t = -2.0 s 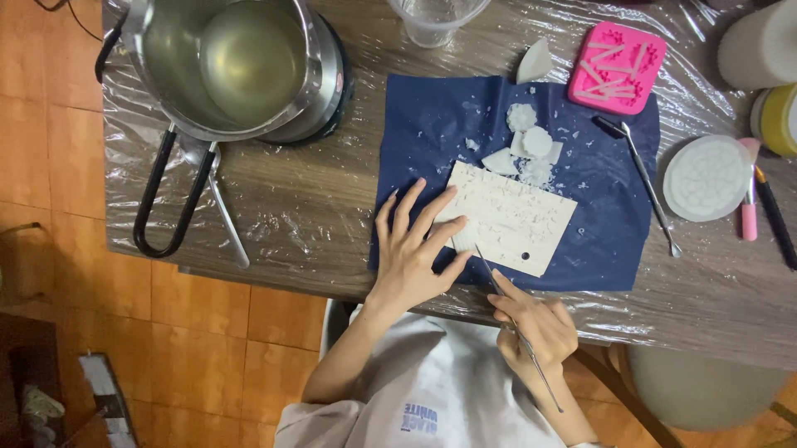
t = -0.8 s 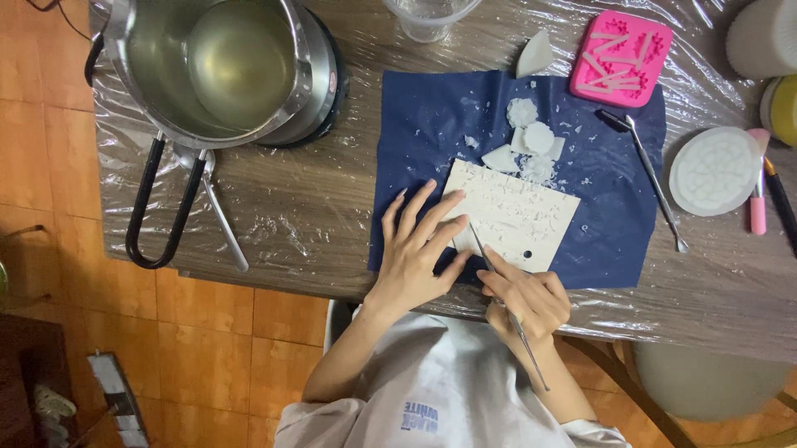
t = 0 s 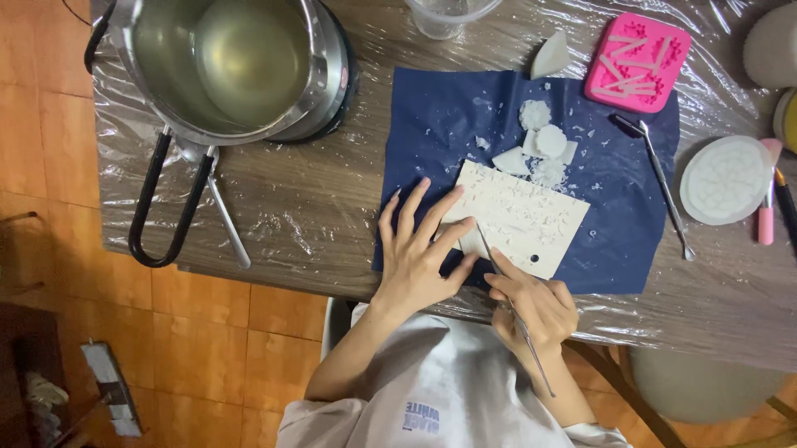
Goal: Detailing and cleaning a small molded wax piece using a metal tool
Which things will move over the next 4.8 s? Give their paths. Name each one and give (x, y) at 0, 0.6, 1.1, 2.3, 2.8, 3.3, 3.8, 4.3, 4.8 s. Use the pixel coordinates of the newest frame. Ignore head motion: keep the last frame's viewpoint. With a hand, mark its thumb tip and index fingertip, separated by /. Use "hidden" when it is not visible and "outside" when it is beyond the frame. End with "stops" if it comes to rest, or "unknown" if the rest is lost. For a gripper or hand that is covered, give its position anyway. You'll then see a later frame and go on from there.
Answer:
thin metal carving tool: (516, 314) (525, 333) (520, 326) (539, 307) (530, 296) (532, 304) (530, 315) (528, 327) (536, 297)
right hand: (492, 291)/(489, 283) (520, 305)/(499, 297) (502, 293)/(492, 287) (508, 291)/(509, 281) (505, 285)/(503, 270) (507, 287)/(493, 267) (499, 298)/(490, 280) (494, 296)/(486, 281) (514, 288)/(493, 271)

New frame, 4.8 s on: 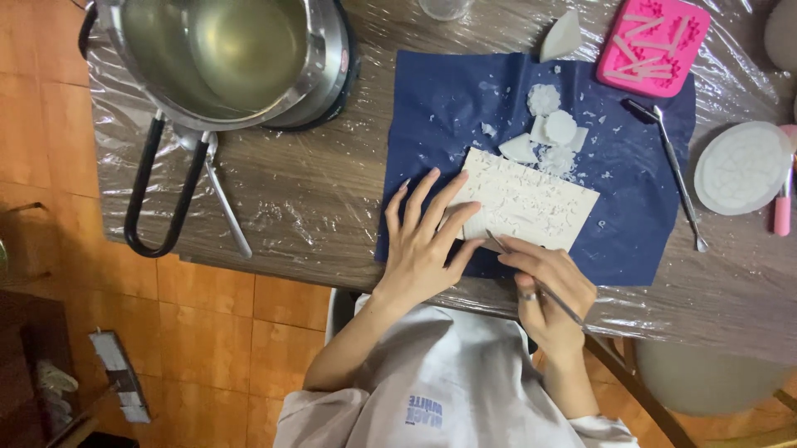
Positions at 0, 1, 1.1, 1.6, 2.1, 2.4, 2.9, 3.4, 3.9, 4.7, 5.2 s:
thin metal carving tool: (543, 287) (641, 172) (641, 161) (551, 192) (547, 199) (546, 199) (548, 197) (558, 196) (582, 183) (591, 228) (581, 198)
small ridged white wax piece: (474, 227) (547, 168) (542, 168) (525, 161) (536, 177) (531, 183) (529, 186) (515, 188) (532, 163) (545, 182) (542, 189)
left hand: (483, 234)/(478, 206) (566, 181)/(585, 157) (560, 176)/(581, 157) (535, 171)/(559, 151) (569, 205)/(573, 144) (563, 204)/(554, 168) (567, 203)/(551, 173) (554, 187)/(543, 171) (548, 175)/(567, 157) (565, 199)/(568, 162) (554, 193)/(558, 178)
right hand: (520, 278)/(499, 261) (636, 166)/(656, 152) (632, 178)/(658, 149) (558, 199)/(557, 195) (563, 209)/(554, 208) (564, 205)/(557, 205) (565, 206)/(553, 207) (573, 200)/(563, 198) (594, 189)/(578, 187) (561, 211)/(562, 170) (578, 198)/(566, 164)

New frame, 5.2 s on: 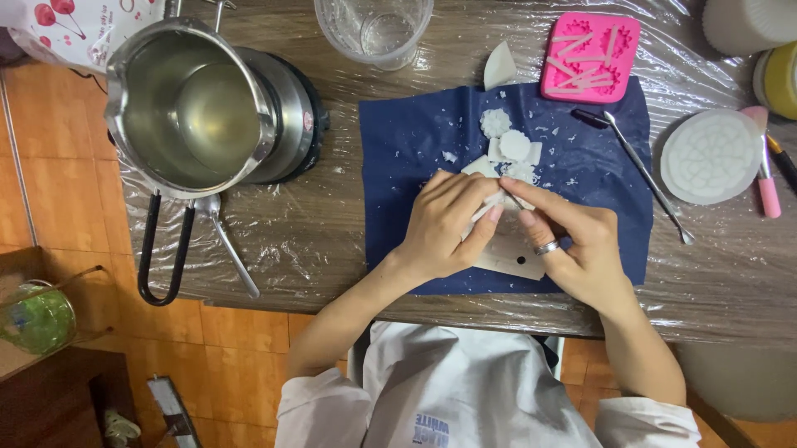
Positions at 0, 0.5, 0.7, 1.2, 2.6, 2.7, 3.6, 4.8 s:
thin metal carving tool: (523, 209) (525, 232) (524, 242) (522, 238) (518, 230) (520, 231) (520, 227) (522, 222)
small ridged white wax piece: (489, 205) (486, 218) (490, 225) (483, 217) (488, 219) (487, 216) (486, 216) (500, 223)
left hand: (499, 208)/(504, 193) (503, 228)/(510, 216) (502, 241)/(497, 242) (490, 223)/(482, 236) (497, 221)/(494, 232) (497, 219)/(494, 235) (500, 219)/(496, 232) (506, 217)/(505, 218)
right hand: (522, 210)/(503, 180) (537, 239)/(514, 206) (534, 250)/(510, 219) (529, 246)/(509, 223) (522, 231)/(509, 219) (522, 231)/(507, 220) (521, 226)/(498, 210) (526, 222)/(510, 214)

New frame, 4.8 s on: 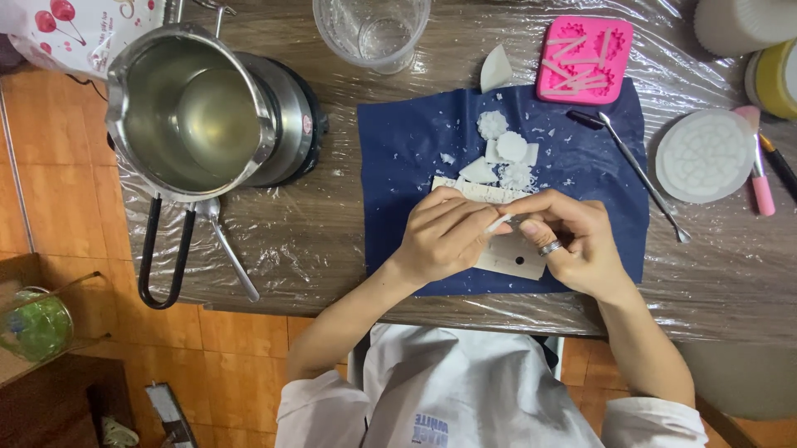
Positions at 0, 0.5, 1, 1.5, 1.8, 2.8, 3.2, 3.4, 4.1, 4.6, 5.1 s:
thin metal carving tool: (519, 221) (519, 223) (518, 229) (519, 219) (516, 219) (517, 214) (520, 214) (550, 195) (522, 215) (519, 213) (524, 203)
small ridged white wax piece: (498, 223) (498, 223) (498, 225) (500, 219) (499, 218) (505, 216) (508, 218) (488, 209) (496, 209) (469, 183) (462, 187)
left hand: (504, 217)/(503, 218) (509, 215)/(501, 213) (502, 220)/(501, 217) (495, 213)/(502, 209) (495, 205)/(504, 203) (495, 206)/(505, 207) (497, 210)/(507, 209) (491, 211)/(497, 208) (493, 217)/(493, 208) (476, 202)/(484, 162) (473, 188)/(469, 164)
right hand: (524, 222)/(508, 214) (524, 222)/(509, 217) (521, 227)/(508, 222) (519, 218)/(508, 202) (519, 219)/(506, 206) (515, 212)/(506, 206) (524, 212)/(512, 205) (556, 196)/(539, 185) (523, 223)/(509, 202) (522, 224)/(504, 204) (527, 206)/(517, 179)

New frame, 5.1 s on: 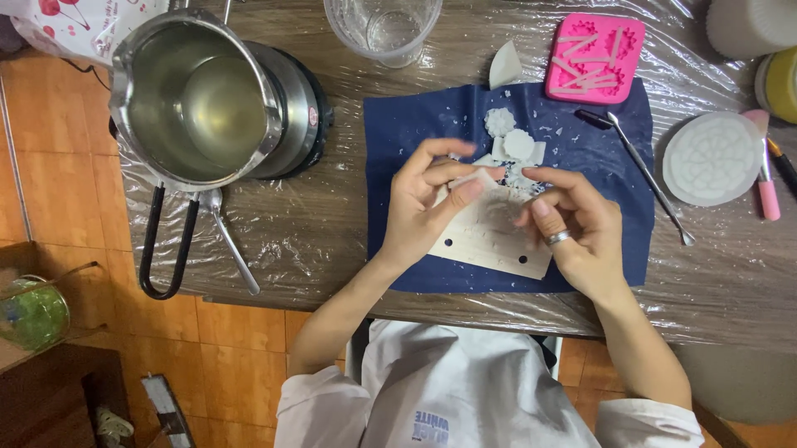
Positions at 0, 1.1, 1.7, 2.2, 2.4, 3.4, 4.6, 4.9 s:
thin metal carving tool: (532, 199) (549, 252) (549, 253) (540, 252) (516, 207) (497, 203) (509, 213) (508, 211)
small ridged white wax piece: (471, 182) (502, 196) (511, 203) (504, 205) (504, 196) (496, 184) (489, 188) (483, 188)
left hand: (482, 183)/(477, 158) (502, 200)/(493, 190) (506, 202)/(512, 203) (503, 207)/(517, 191) (499, 201)/(505, 191) (509, 210)/(521, 172) (512, 200)/(517, 171) (508, 198)/(511, 176)
right hand: (534, 203)/(525, 175) (525, 218)/(510, 190) (524, 211)/(509, 194) (517, 222)/(516, 181) (518, 215)/(520, 179) (515, 224)/(509, 220) stops

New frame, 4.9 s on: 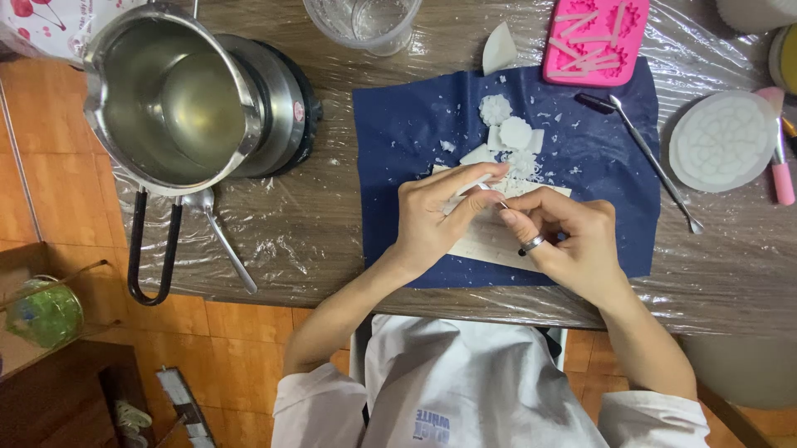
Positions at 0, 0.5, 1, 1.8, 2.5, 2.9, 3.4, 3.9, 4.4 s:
small ridged white wax piece: (476, 183) (471, 178) (488, 177) (478, 186) (473, 185) (488, 180) (487, 177) stops
left hand: (502, 192)/(505, 170) (494, 179)/(502, 161) (506, 195)/(518, 151) (499, 189)/(510, 171) (495, 183)/(502, 166) (493, 185)/(526, 160) (488, 183)/(500, 175) stops
right hand: (510, 214)/(505, 214) (510, 208)/(505, 207) (511, 214)/(504, 214) (507, 214)/(501, 211) (509, 209)/(499, 205) (513, 207)/(502, 204) (517, 208)/(503, 208) (521, 207)/(509, 164) (517, 209)/(499, 177)

